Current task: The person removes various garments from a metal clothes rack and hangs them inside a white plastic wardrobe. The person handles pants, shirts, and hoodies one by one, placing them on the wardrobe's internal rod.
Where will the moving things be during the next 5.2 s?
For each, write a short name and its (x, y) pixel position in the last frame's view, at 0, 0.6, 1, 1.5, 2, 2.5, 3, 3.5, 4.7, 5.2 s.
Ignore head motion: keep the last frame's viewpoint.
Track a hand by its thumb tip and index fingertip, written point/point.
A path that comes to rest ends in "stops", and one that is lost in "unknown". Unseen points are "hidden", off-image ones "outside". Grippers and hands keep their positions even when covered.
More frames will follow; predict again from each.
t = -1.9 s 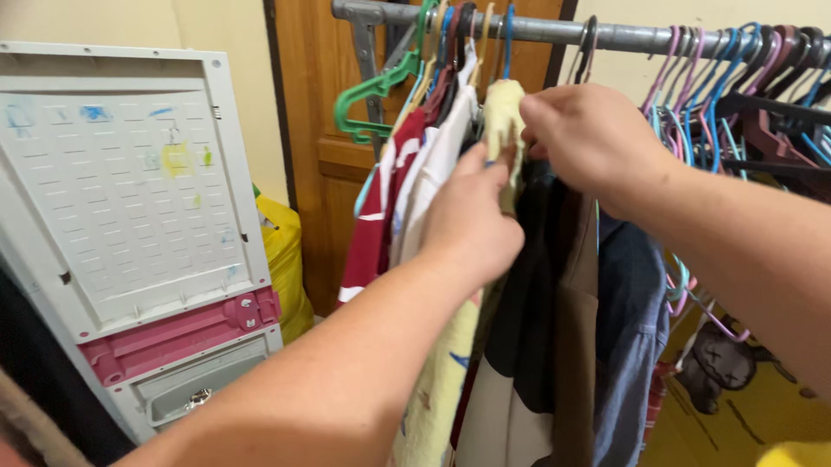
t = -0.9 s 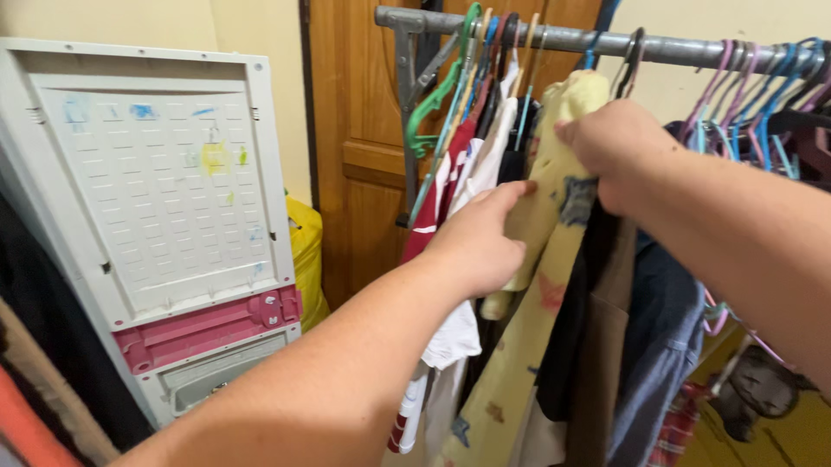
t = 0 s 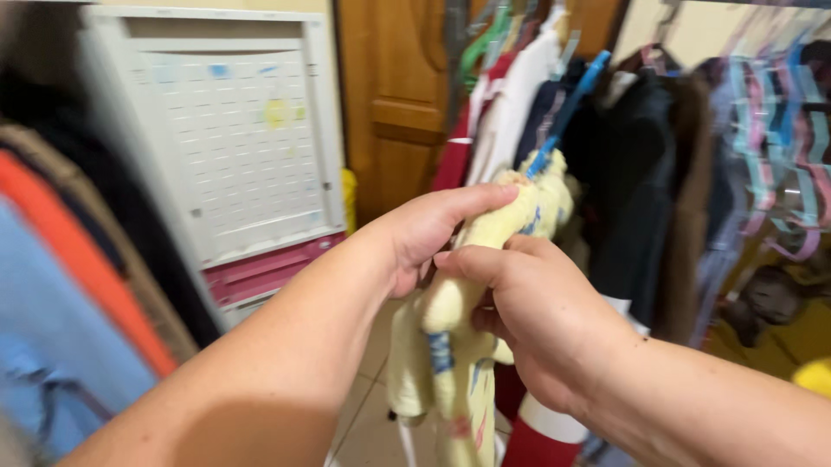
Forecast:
pale yellow patterned fleece garment on blue hanger: (461, 311) outside outside outside outside outside outside outside outside outside
left hand: (511, 188)/(531, 228) (222, 275)/(231, 313) (55, 267)/(76, 296) outside outside outside outside outside outside outside/(5, 173)
right hand: (448, 250)/(445, 265) (140, 318)/(147, 348) outside outside outside outside outside outside outside (2, 196)/outside

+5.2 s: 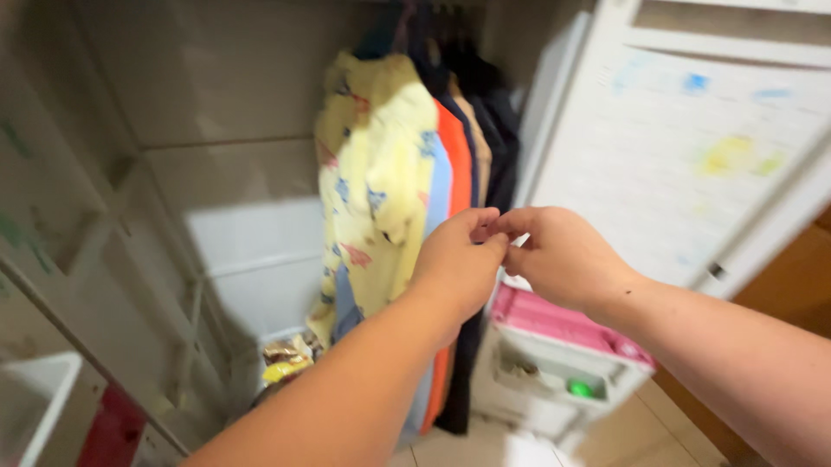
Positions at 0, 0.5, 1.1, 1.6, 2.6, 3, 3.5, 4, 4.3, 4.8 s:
left hand: (501, 235)/(496, 212) outside/(806, 390) unknown
right hand: (499, 251)/(486, 242) (810, 458)/(777, 448) unknown

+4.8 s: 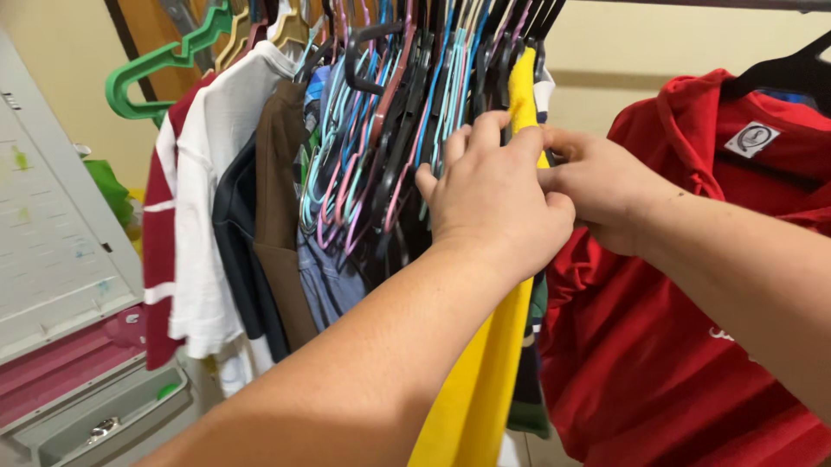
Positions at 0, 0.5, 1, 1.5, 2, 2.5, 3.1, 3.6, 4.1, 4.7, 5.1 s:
red zip hoodie on black hanger: (695, 298) (695, 298) (695, 298) (712, 271) (730, 287) (576, 264) (532, 288) (574, 295) (588, 281) (594, 285) (618, 289)
yellow printed hoodie on black hanger: (487, 337) (529, 250) (527, 209) stops
navy and green striped polo on hanger: (532, 331) (554, 380) (552, 320) stops
bunch of blue, yellow and white shirts on hangers: (772, 270) (772, 270) (772, 270) (772, 270) outside outside outside outside outside outside outside
left hand: (550, 203)/(543, 133) (652, 205)/(657, 144) outside outside outside/(828, 124) (672, 169)/(635, 96) (636, 181)/(603, 98) (620, 187)/(595, 106) (684, 206)/(610, 120) (682, 239)/(609, 129) (688, 225)/(602, 135)
right hand: (521, 179)/(506, 154) (623, 174)/(600, 152) outside outside outside (706, 219)/(711, 189) (704, 217)/(756, 183) (688, 215)/(674, 183) (680, 117)/(672, 138) (611, 149)/(608, 157) (644, 135)/(645, 132)

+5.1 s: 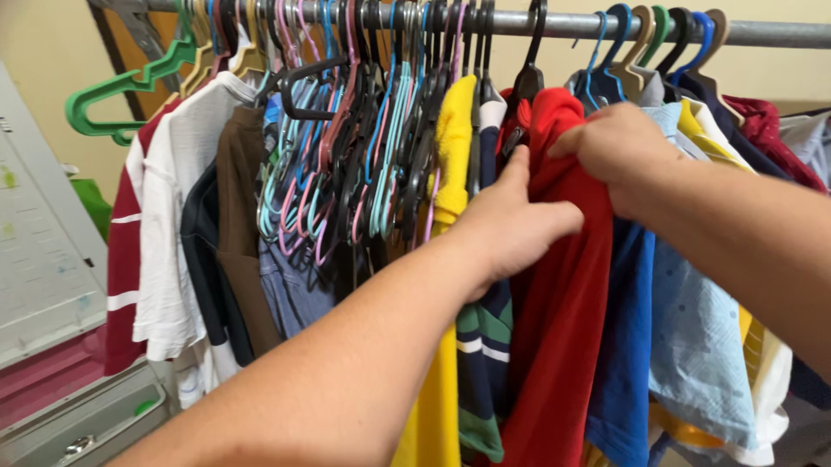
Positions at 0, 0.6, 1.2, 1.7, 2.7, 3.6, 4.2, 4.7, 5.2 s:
red zip hoodie on black hanger: (558, 292) (561, 330) outside outside outside outside outside outside outside
left hand: (573, 221)/(511, 146) (562, 200)/(516, 167) (653, 230)/(655, 267) (487, 453)/outside unknown
right hand: (553, 145)/(557, 143) (587, 183)/(580, 175) (615, 358)/(605, 332) outside unknown

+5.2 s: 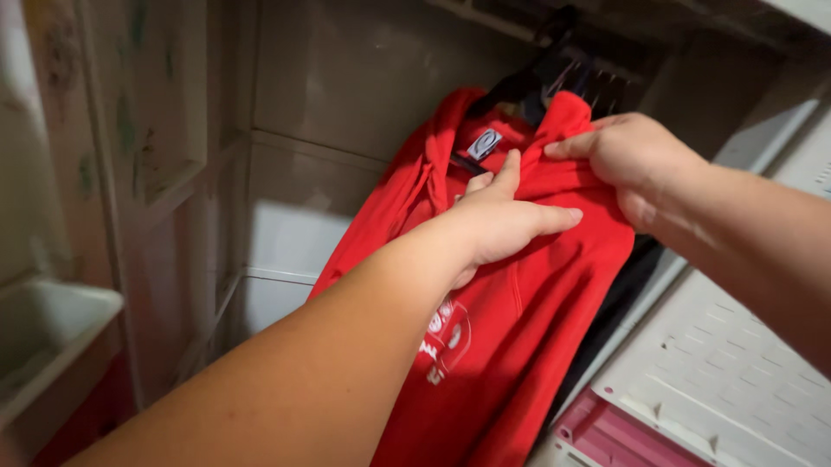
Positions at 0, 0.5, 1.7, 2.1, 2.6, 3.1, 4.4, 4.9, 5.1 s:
red zip hoodie on black hanger: (493, 298) (467, 254) (499, 267) (485, 293) (465, 278) stops
left hand: (577, 216)/(504, 152) (536, 196)/(486, 138) (542, 275)/(509, 238) (582, 326)/(534, 280) (732, 426)/(679, 347) unknown
right hand: (563, 140)/(548, 147) (530, 112)/(522, 121) (573, 192)/(579, 159) (594, 282)/(589, 211) (689, 384)/(673, 351) unknown

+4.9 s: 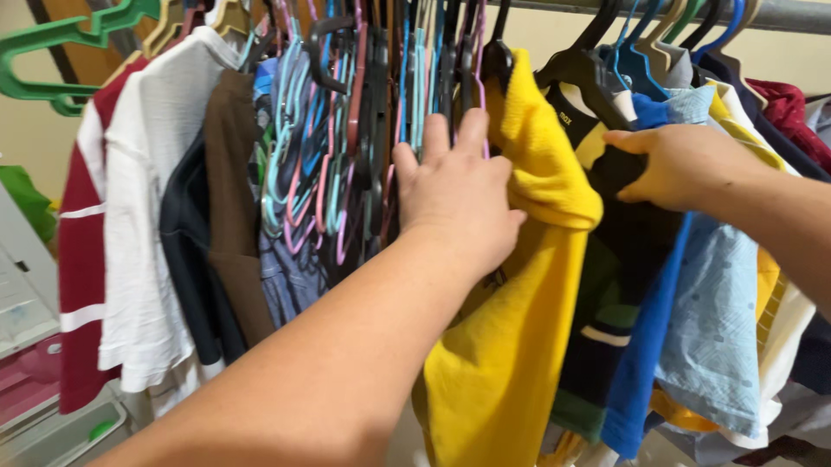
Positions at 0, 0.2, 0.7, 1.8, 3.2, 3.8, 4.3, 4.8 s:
yellow printed hoodie on black hanger: (513, 298) (513, 298) (516, 286) (541, 334) outside outside outside outside
navy and green striped polo on hanger: (610, 285) (619, 287) (627, 316) (627, 316) (627, 316) (627, 316) hidden hidden
bunch of empty plastic hangers: (370, 136) (379, 136) (370, 133) (352, 144) (288, 235) (288, 235) hidden hidden
left hand: (516, 219)/(497, 182) (498, 220)/(495, 188) (475, 206)/(479, 182) (457, 175)/(464, 150) (437, 426)/(429, 369) (371, 431)/outside outside unknown
right hand: (622, 197)/(601, 133) (614, 170)/(614, 150) (533, 166)/(538, 119) (576, 270)/(574, 241) outside/(481, 460) outside outside unknown

